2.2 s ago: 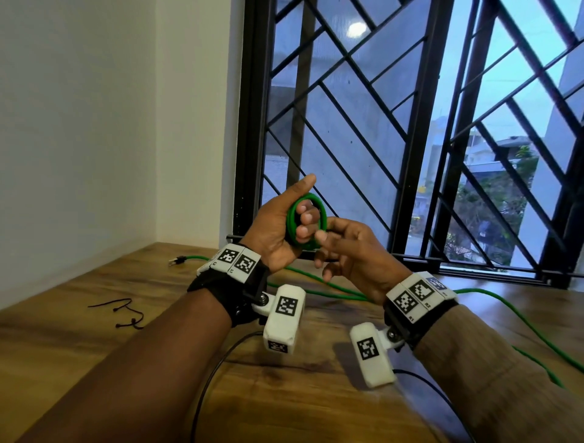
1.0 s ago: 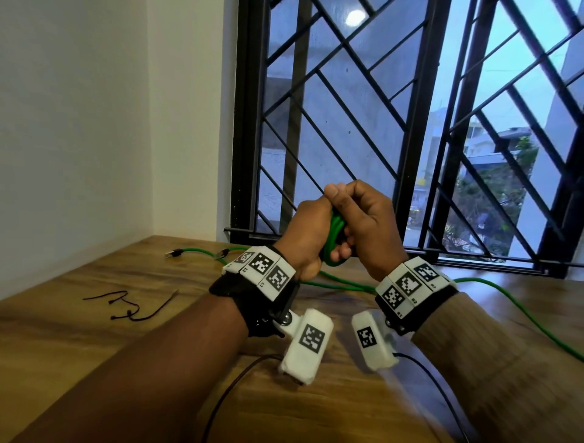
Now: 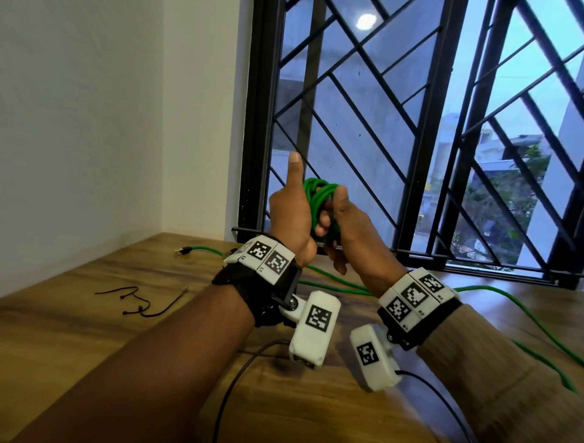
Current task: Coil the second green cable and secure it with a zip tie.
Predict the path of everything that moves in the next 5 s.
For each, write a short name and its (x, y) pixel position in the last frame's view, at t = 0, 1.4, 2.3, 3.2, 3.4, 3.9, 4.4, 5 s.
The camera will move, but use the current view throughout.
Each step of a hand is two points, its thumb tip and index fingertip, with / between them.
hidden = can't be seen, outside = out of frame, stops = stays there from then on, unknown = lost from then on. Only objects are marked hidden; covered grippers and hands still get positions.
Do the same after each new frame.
coiled green cable: (319, 206) (315, 195) (324, 193) (328, 222) (324, 226) (267, 195) (176, 191) (145, 206)
left hand: (298, 154)/(325, 195) (278, 162)/(306, 202) (282, 164)/(321, 197) (329, 191)/(303, 221) (322, 188)/(304, 221) (253, 162)/(253, 196) (172, 152)/(163, 188) (137, 170)/(118, 203)
right hand: (342, 184)/(322, 224) (312, 194)/(303, 214) (325, 199)/(309, 216) (321, 219)/(324, 242) (320, 222)/(328, 244) (299, 219)/(304, 239) (235, 262)/(250, 253) (173, 313)/(159, 299)

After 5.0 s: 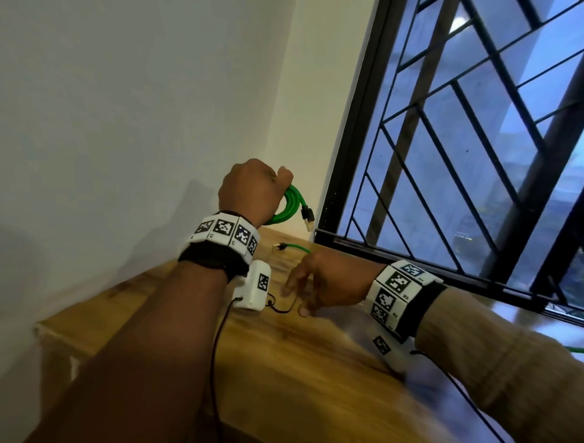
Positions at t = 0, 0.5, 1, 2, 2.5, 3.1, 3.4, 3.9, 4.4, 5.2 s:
coiled green cable: (286, 204) (305, 213) (403, 224) (437, 233) (444, 234) (452, 237) (453, 240) (455, 246) (454, 249) (454, 253)
black zip tie: (289, 310) (315, 290) (426, 238) (447, 248) (451, 241) (461, 239) hidden hidden hidden hidden
left hand: (283, 167)/(265, 198) (306, 173)/(286, 207) (414, 180)/(382, 222) (439, 190)/(415, 226) (440, 193)/(425, 225) (445, 194)/(431, 235) (441, 202)/(435, 240) (437, 215)/(441, 249) (446, 221)/(443, 245) (457, 219)/(456, 239)
right hand: (300, 314)/(284, 296) (330, 309)/(328, 303) (431, 236)/(433, 235) (447, 251)/(451, 249) (456, 243)/(469, 243) (466, 238)/(475, 244) (462, 241)/(475, 247) (456, 247)/(470, 253) (450, 250)/(469, 255) (455, 247)/(471, 251)

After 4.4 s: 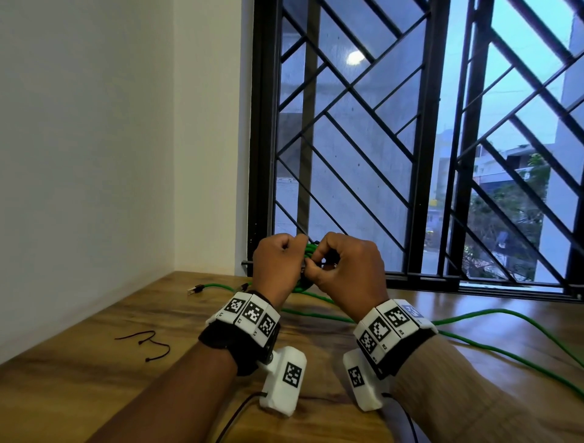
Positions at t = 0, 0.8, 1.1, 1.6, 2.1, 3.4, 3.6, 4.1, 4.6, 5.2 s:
coiled green cable: (308, 260) (309, 264) (308, 265) (308, 264) (307, 266) (303, 268) (303, 267) (306, 269) (310, 271) (312, 272)
black zip tie: hidden hidden hidden hidden hidden (308, 245) (313, 242) (318, 236) stops
left hand: (302, 237)/(299, 260) (309, 233)/(310, 251) (307, 233)/(310, 246) (308, 235)/(315, 243) (310, 236)/(315, 244) (302, 232)/(307, 238) (298, 231)/(304, 233) (304, 233)/(310, 233) (312, 237)/(316, 235) (314, 235)/(319, 237)
right hand: (306, 263)/(316, 264) (306, 259)/(316, 261) (308, 260)/(317, 261) (306, 258)/(316, 259) (306, 260)/(315, 260) (307, 256)/(313, 252) (309, 250)/(310, 247) (314, 242)/(329, 231) (321, 238)/(322, 234) (324, 241)/(325, 243)

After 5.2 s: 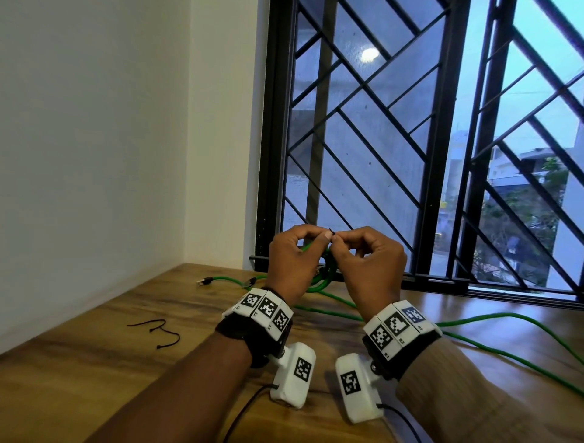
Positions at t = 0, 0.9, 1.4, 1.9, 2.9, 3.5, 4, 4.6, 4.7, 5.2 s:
coiled green cable: (321, 269) (322, 270) (322, 271) (322, 272) (322, 271) (322, 270) (322, 276) (319, 276) (321, 275) (325, 280)
black zip tie: (331, 234) (330, 236) (332, 238) (332, 239) (332, 239) (331, 239) (335, 242) (331, 240) (334, 241) (347, 253)
left hand: (325, 231)/(329, 234) (325, 234)/(330, 237) (324, 233)/(328, 236) (326, 236)/(331, 239) (323, 235)/(328, 239) (324, 233)/(328, 238) (328, 238)/(333, 241) (328, 239)/(332, 245) (332, 240)/(334, 246) (340, 250)/(342, 259)
right hand: (335, 237)/(336, 240) (335, 238)/(335, 243) (333, 241)/(337, 247) (332, 239)/(336, 247) (333, 244)/(338, 249) (333, 245)/(339, 249) (335, 242)/(337, 249) (334, 241)/(335, 237) (337, 239)/(339, 233) (351, 248)/(347, 244)

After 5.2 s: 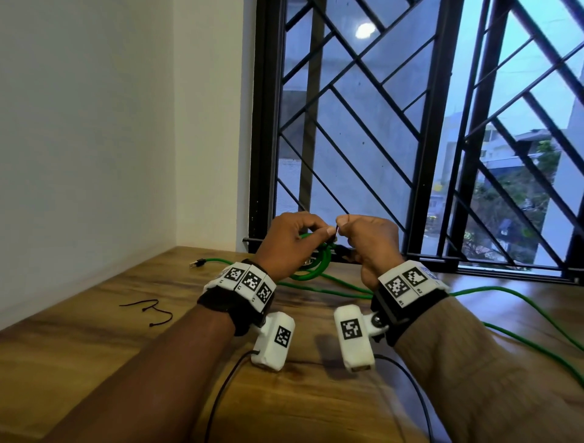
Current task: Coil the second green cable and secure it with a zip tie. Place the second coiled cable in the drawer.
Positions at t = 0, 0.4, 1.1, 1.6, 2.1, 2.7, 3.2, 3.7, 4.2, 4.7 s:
coiled green cable: (315, 258) (317, 262) (329, 267) (325, 257) (328, 264) (327, 265) (323, 250) (382, 238) outside hidden
black zip tie: (337, 230) (342, 236) (351, 239) (343, 214) (346, 219) (348, 229) (338, 234) hidden hidden hidden
left hand: (330, 227)/(332, 236) (338, 238)/(331, 247) (346, 258)/(344, 246) (336, 249)/(337, 235) (340, 251)/(339, 238) (343, 253)/(339, 246) (338, 229)/(330, 224) (401, 200)/(393, 192) outside unknown
right hand: (341, 225)/(337, 222) (341, 224)/(335, 223) (357, 229)/(349, 225) (337, 219)/(337, 224) (341, 224)/(347, 229) (342, 232)/(347, 235) (335, 227)/(335, 237) (408, 227)/(421, 210) outside unknown

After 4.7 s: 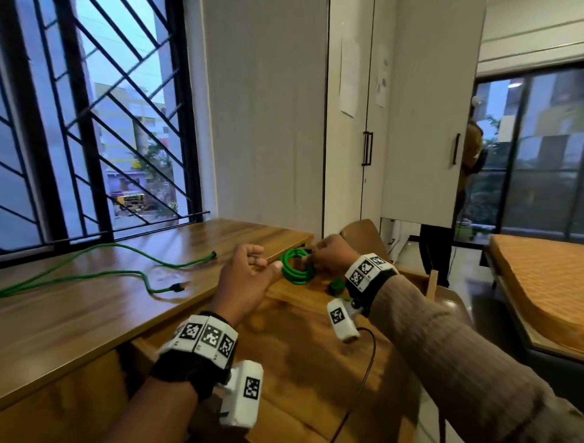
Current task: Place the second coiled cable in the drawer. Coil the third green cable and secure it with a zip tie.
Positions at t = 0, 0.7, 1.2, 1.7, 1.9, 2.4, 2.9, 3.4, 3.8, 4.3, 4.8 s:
coiled green cable: (297, 265) (336, 281) (339, 279) (339, 279) hidden hidden hidden hidden hidden hidden hidden
long green cable: (64, 279) (64, 279) (64, 279) (87, 254) (41, 248) outside outside outside outside stops
left hand: (279, 262)/(263, 250) (284, 269)/(272, 261) (158, 233)/(136, 239) (103, 258)/(99, 255) (69, 262)/(82, 242) outside outside outside outside outside outside
right hand: (302, 262)/(309, 259) (330, 291)/(339, 289) (184, 258)/(198, 244) (132, 291)/(120, 283) (71, 223)/(57, 218) outside outside outside outside outside outside

